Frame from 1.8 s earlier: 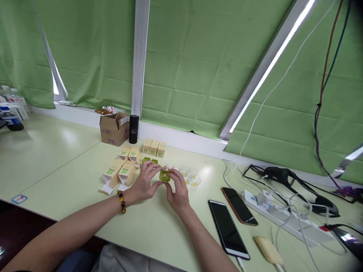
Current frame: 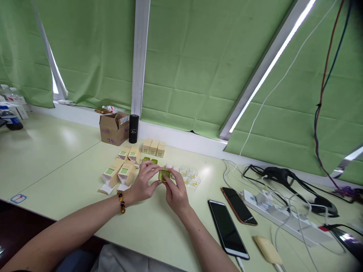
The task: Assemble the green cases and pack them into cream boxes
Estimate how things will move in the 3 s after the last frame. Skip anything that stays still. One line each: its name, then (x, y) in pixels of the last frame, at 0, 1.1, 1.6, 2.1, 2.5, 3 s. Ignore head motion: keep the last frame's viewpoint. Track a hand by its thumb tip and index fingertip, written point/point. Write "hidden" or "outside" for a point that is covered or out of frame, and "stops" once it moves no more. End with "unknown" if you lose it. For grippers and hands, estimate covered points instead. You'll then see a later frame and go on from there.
small green case: (164, 175) (165, 177) (160, 169) (160, 169) (156, 165) (159, 170)
left hand: (160, 180)/(165, 168) (156, 178)/(165, 166) (159, 173)/(160, 163) (160, 173)/(159, 163) (156, 169)/(156, 160) (158, 172)/(159, 162)
right hand: (168, 182)/(162, 175) (165, 181)/(168, 172) (178, 176)/(177, 170) (178, 177)/(175, 173) (174, 174)/(172, 170) (173, 177)/(174, 170)

